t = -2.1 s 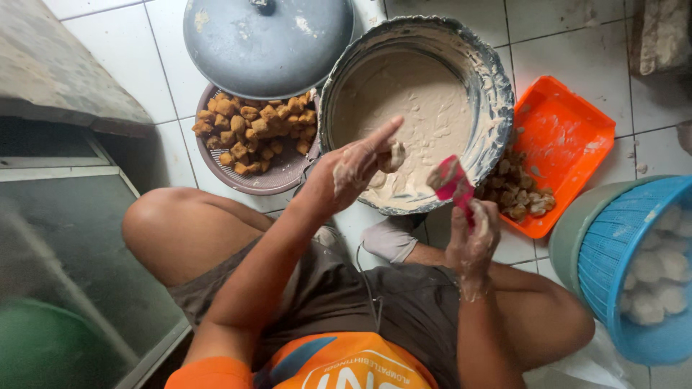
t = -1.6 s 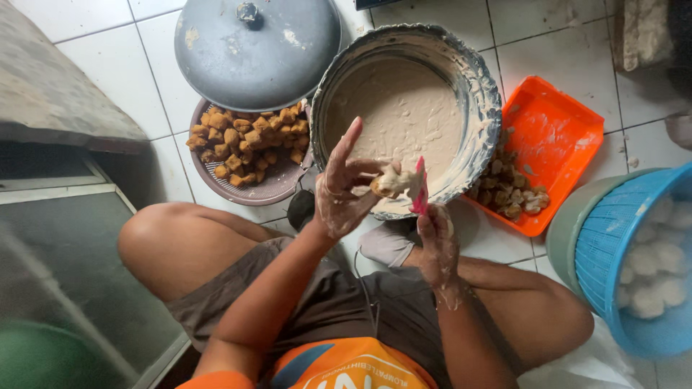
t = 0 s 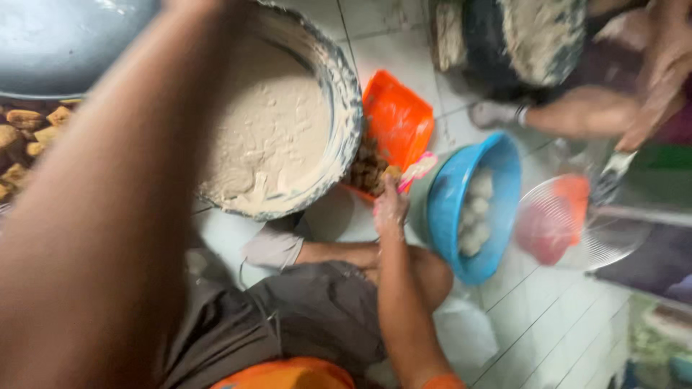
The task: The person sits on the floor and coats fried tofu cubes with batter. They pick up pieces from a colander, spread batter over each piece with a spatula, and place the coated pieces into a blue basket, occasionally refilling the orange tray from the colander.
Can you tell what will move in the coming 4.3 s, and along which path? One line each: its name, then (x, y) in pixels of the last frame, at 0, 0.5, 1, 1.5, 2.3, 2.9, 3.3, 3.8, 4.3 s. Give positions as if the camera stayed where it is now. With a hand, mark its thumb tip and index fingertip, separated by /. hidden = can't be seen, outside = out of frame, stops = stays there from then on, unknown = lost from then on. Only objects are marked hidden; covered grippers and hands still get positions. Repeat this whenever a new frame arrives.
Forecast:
pink spatula: (413, 175) (393, 155) (264, 190) (292, 193) (328, 178) (323, 175) (301, 183) (315, 182) (313, 191)
fried tofu cube: hidden hidden hidden hidden (305, 192) (282, 175) (287, 164) (296, 165) (270, 162)
left hand: (260, 68)/(256, 34) (95, 169)/(79, 146) (124, 164)/(117, 165) (41, 116)/(34, 108) (290, 192)/(292, 198) (270, 171)/(278, 182) (276, 171)/(283, 171) (265, 176)/(285, 172) (277, 178)/(270, 153)
right hand: (386, 162)/(390, 174) (379, 164)/(389, 162) (280, 192)/(288, 194) (298, 205)/(296, 198) (307, 194)/(311, 187) (318, 189)/(303, 195) (307, 206)/(297, 197) (314, 201)/(312, 199) (318, 207)/(326, 204)

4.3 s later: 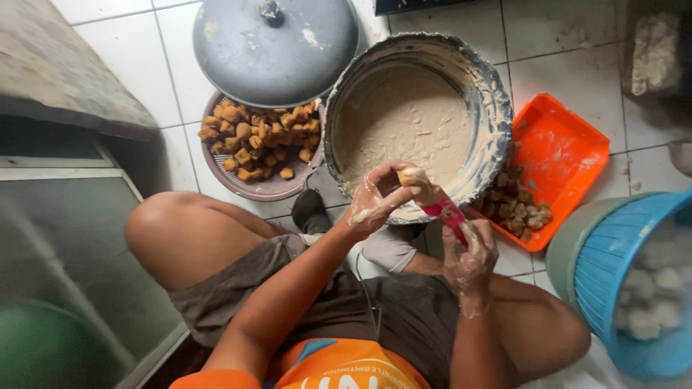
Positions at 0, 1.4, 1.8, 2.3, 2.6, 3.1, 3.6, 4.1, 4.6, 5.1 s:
pink spatula: (446, 210) (453, 212) (485, 227) (533, 214) (560, 210) (409, 191) (382, 207) (408, 210) (425, 214) (441, 212)
fried tofu cube: (412, 177) (428, 231) (454, 240) (521, 231) hidden hidden hidden hidden hidden hidden
fried tofu cube: hidden hidden hidden hidden hidden hidden hidden hidden (306, 144) (417, 231)
left hand: (416, 192)/(414, 169) (420, 246)/(433, 190) (438, 244)/(440, 211) (356, 185)/(358, 174) (288, 147)/(291, 136) (275, 155)/(269, 150) (300, 175)/(284, 164) (309, 182)/(304, 176) (315, 149)/(306, 137) (416, 240)/(416, 225)
right hand: (448, 225)/(456, 224) (423, 242)/(436, 225) (444, 251)/(459, 235) (512, 233)/(525, 236) (529, 221)/(550, 227) (421, 204)/(425, 201) (397, 215)/(398, 213) (410, 226)/(406, 218) (423, 229)/(418, 225) (424, 229)/(426, 222)

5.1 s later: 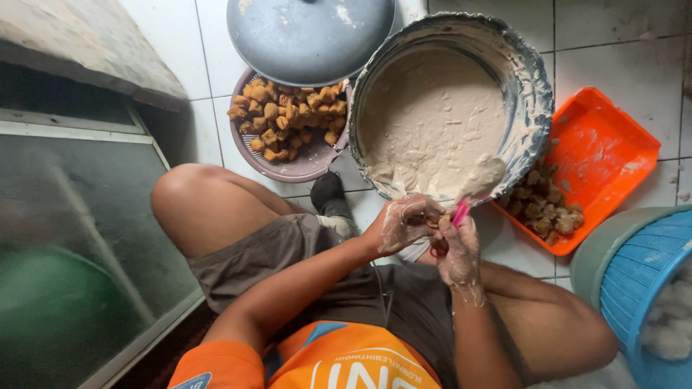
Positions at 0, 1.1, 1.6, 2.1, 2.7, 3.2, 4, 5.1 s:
pink spatula: (465, 204) (477, 199) (447, 192) (456, 190) (454, 186) (443, 187) (458, 213) (611, 224)
fried tofu cube: (437, 221) (440, 207) (436, 171) (440, 175) (407, 157) (408, 165) (422, 222) (570, 219)
left hand: (436, 231)/(436, 215) (428, 204)/(435, 204) (427, 183)/(430, 170) (419, 172)/(431, 160) (414, 172)/(410, 146) (415, 175)/(413, 127) (419, 233)/(438, 191) (388, 169)/(387, 158)
right hand: (445, 220)/(447, 214) (452, 206)/(454, 202) (450, 214)/(435, 206) (456, 208)/(452, 200) (458, 208)/(464, 202) (446, 206)/(449, 199) (416, 236)/(427, 218) (579, 207)/(573, 209)

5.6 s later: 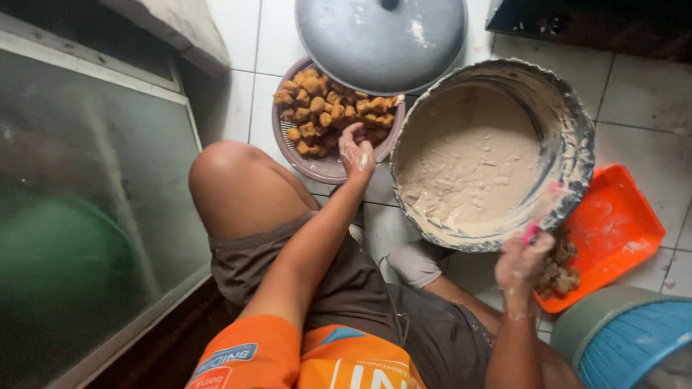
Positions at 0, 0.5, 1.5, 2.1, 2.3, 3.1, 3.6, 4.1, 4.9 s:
pink spatula: (537, 221) (447, 214) (462, 221) (504, 236) (507, 234) (526, 254) (535, 242) (545, 255) (534, 257)
fried tofu cube: hidden (329, 126) (378, 132) (462, 239) (462, 242) (512, 209) (525, 237) (523, 224) (520, 235)
left hand: (363, 135)/(358, 115) (340, 119)/(328, 120) (383, 137)/(375, 136) (466, 243)/(470, 224) (466, 243)/(477, 235) (511, 204)/(506, 208) (523, 244)/(537, 215) (517, 243)/(519, 214) (512, 251)/(525, 227)
right hand: (521, 235)/(529, 228) (453, 224)/(456, 216) (462, 235)/(460, 229) (483, 241)/(481, 237) (486, 241)/(478, 235) (540, 262)/(507, 258) (530, 266)/(521, 255) (535, 273)/(542, 269) (537, 285)/(522, 274)

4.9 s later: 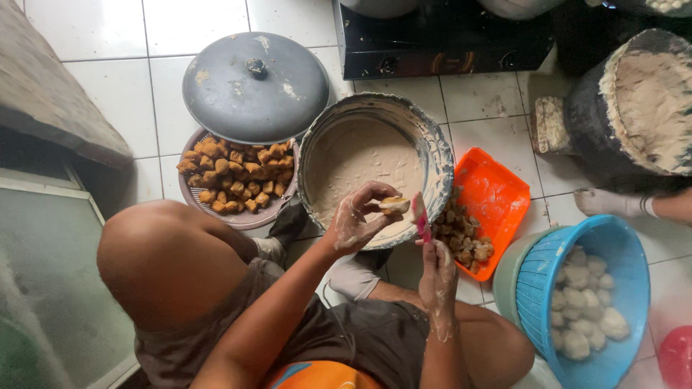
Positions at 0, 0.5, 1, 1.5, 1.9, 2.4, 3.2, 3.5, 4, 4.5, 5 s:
pink spatula: (423, 225) (444, 248) (498, 229) (398, 205) (360, 231) (394, 205) (439, 181) (436, 183) (416, 198) (422, 199) (428, 209)
fried tofu cube: (395, 204) (409, 253) (476, 230) hidden hidden hidden hidden hidden hidden hidden hidden
fried tofu cube: hidden hidden hidden hidden hidden hidden (417, 196) (407, 197) (392, 170) (389, 175) (405, 187)
left hand: (395, 219)/(395, 197) (403, 263)/(415, 241) (348, 184)/(345, 161) (270, 188)/(250, 179) (257, 184)/(248, 192) (269, 151)/(255, 151) (402, 195)/(405, 171) (395, 191)/(404, 195) (387, 165)/(389, 173) (388, 179)/(389, 184) (409, 198)/(401, 166)
right hand: (431, 244)/(422, 243) (406, 264)/(419, 249) (477, 232)/(481, 236) (408, 219)/(408, 211) (375, 226)/(373, 227) (395, 218)/(391, 212) (424, 198)/(422, 196) (419, 196)/(417, 194) (424, 209)/(400, 212) (424, 218)/(427, 211) (431, 225)/(438, 218)

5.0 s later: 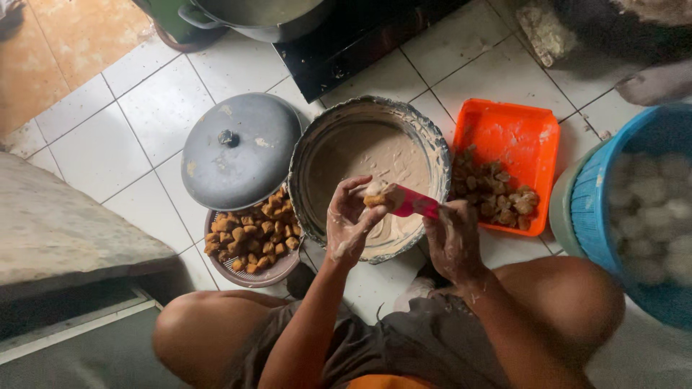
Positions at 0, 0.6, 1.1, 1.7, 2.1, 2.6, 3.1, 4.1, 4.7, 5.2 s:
pink spatula: (418, 203) (403, 205) (468, 200) (439, 198) (390, 213) (390, 233) (401, 214) (405, 204) (410, 206) (403, 196)
fried tofu cube: (377, 198) (367, 191) (401, 223) hidden hidden hidden hidden hidden hidden hidden
fried tofu cube: hidden hidden hidden hidden hidden hidden hidden (388, 215) (372, 195) (373, 196)
left hand: (384, 208)/(367, 178) (371, 198)/(358, 177) (399, 220)/(401, 215) (349, 212)/(342, 195) (280, 243)/(263, 234) (271, 249)/(255, 242) (285, 240)/(274, 236) (385, 224)/(384, 221) (371, 196)/(376, 200) (373, 210)/(373, 182)
right hand: (428, 218)/(431, 207) (413, 227)/(408, 221) (474, 211)/(452, 211) (446, 209)/(432, 210) (397, 218)/(399, 211) (399, 235)/(405, 235) (410, 223)/(412, 230) (390, 231)/(396, 213) (417, 209)/(405, 224) (414, 208)/(412, 208)

